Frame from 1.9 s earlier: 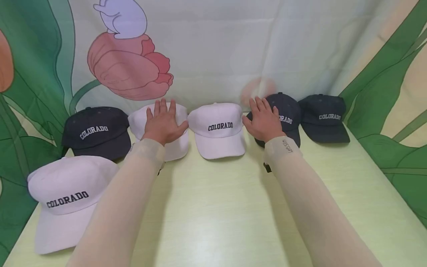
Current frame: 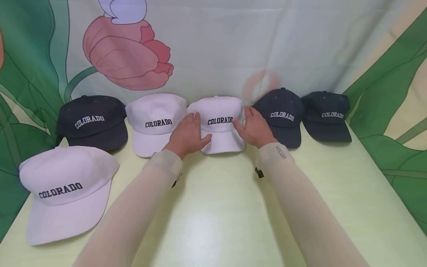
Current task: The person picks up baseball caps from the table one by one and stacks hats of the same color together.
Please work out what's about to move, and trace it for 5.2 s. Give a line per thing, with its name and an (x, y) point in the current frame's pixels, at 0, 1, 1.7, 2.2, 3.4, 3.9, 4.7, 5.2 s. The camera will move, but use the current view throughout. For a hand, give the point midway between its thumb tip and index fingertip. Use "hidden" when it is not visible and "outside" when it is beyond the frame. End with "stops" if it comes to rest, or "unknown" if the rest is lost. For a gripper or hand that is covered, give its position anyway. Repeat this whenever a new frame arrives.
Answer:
white Colorado baseball cap: (218, 124) (217, 124) (218, 126) (219, 126) (213, 135) (207, 155) (187, 193) (182, 205)
left hand: (200, 125) (207, 137) (209, 137) (209, 139) (203, 151) (196, 169) (177, 207) (169, 218)
right hand: (232, 116) (225, 129) (221, 133) (221, 134) (215, 145) (210, 163) (198, 198) (193, 211)

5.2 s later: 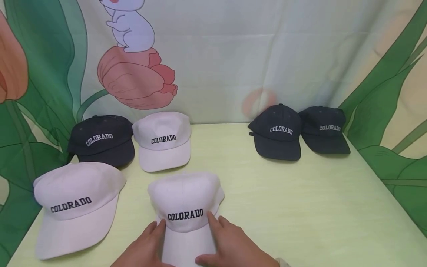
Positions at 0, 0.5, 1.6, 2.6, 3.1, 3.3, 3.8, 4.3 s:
left hand: (173, 230) (174, 232) (157, 212) (154, 153) (161, 152) (161, 154) stops
right hand: (197, 222) (198, 225) (204, 202) (188, 138) (183, 142) (185, 145) (184, 152) (178, 156)

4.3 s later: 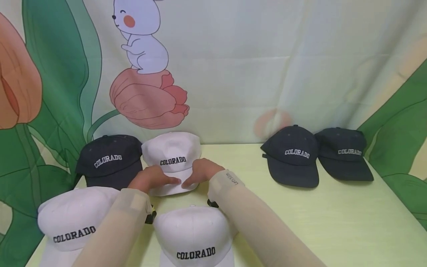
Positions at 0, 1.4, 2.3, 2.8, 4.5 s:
white Colorado baseball cap: (172, 162) (169, 160) (169, 148) (168, 151) (184, 219)
left hand: (171, 176) (167, 166) (162, 157) (158, 162) (165, 219)
right hand: (188, 176) (188, 158) (192, 144) (193, 148) (211, 205)

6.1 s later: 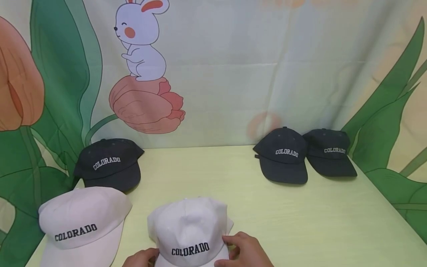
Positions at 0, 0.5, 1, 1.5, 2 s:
right hand: (213, 237) (214, 239) (216, 234) (201, 230) (160, 222)

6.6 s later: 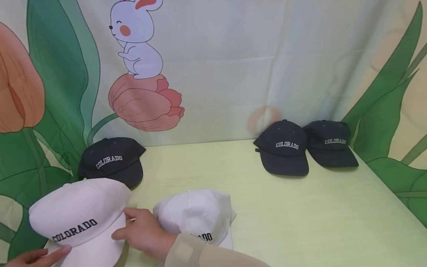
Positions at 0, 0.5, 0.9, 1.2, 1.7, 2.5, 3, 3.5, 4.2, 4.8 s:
white Colorado baseball cap: (81, 225) (74, 214) (88, 202) (113, 194) (141, 194) (183, 209) (189, 225) (192, 234) stops
right hand: (120, 216) (123, 202) (138, 190) (160, 184) (182, 185) (211, 204) (214, 221) (217, 233) stops

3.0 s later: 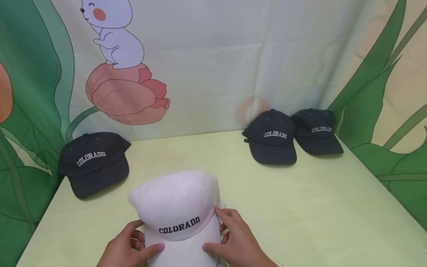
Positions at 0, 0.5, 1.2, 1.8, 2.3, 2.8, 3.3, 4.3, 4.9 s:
white Colorado baseball cap: (178, 220) (182, 229) stops
left hand: (158, 222) (163, 234) (163, 239) (163, 239) (151, 229) (130, 203) (114, 186) (88, 174) (83, 171)
right hand: (204, 214) (208, 226) (209, 228) (209, 228) (212, 213) (198, 180) (160, 161) (125, 156) (123, 157)

